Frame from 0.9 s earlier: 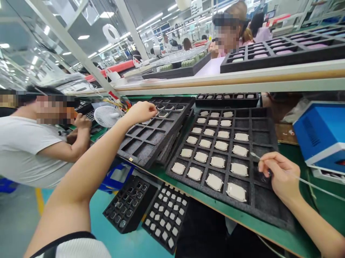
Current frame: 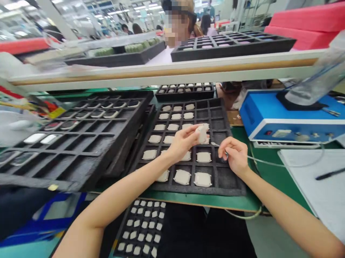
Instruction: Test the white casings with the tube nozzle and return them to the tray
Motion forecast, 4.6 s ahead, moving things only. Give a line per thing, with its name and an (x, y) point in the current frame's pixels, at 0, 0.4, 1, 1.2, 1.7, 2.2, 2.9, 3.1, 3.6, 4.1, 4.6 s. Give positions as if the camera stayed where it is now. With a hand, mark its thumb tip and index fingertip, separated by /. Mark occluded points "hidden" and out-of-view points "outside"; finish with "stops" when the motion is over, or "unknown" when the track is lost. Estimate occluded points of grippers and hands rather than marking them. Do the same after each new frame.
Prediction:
white watch casing: (201, 134) (208, 141) stops
left hand: (201, 136)/(204, 130) (208, 145)/(211, 136) stops

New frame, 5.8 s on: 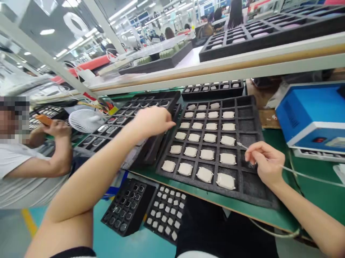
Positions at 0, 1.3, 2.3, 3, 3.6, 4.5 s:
left hand: (175, 125)/(170, 125) (232, 142)/(236, 130) (234, 144)/(238, 133) stops
right hand: (251, 151)/(248, 153) (252, 147)/(249, 151) (248, 142)/(245, 147) (248, 144)/(247, 146) stops

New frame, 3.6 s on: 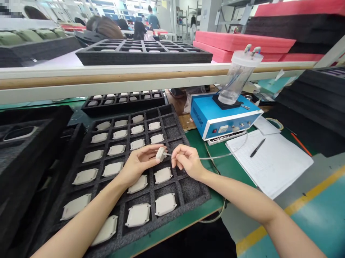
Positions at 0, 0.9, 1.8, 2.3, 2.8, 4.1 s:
clear tube with nozzle: (169, 155) (169, 155) (181, 143) (173, 151) (171, 155) (168, 161)
white watch casing: (161, 154) (161, 154) (156, 145) (152, 114) (152, 118) (152, 118)
left hand: (162, 161)/(163, 147) (161, 161)/(164, 147) (152, 145)/(156, 142) (153, 111)/(151, 110) (142, 142)/(141, 138) outside/(57, 229)
right hand: (175, 157)/(174, 159) (176, 157)/(174, 160) (188, 148)/(186, 152) (181, 154)/(179, 158) (180, 157)/(178, 160) (177, 160)/(176, 165)

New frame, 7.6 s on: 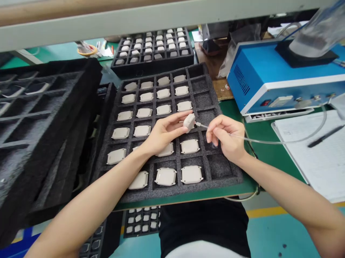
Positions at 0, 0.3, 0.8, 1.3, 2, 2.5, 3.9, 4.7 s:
white watch casing: (189, 122) (188, 123) (190, 125) (191, 125) (188, 129) (192, 130) (189, 131) (189, 130)
left hand: (189, 130)/(192, 112) (189, 131)/(191, 112) (190, 132)/(194, 114) (191, 134)/(194, 115) (190, 139)/(193, 121) (191, 144)/(195, 123) stops

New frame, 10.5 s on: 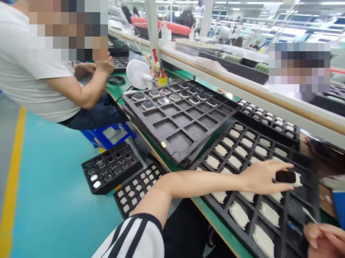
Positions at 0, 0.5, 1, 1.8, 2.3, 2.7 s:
white watch casing: (286, 176) (201, 92) (190, 95) (282, 170) (294, 189) (298, 202)
left hand: (298, 191)/(295, 168) (200, 95)/(202, 97) (191, 94)/(195, 96) (293, 177)/(286, 170) (300, 196)/(300, 184) (299, 207)/(310, 200)

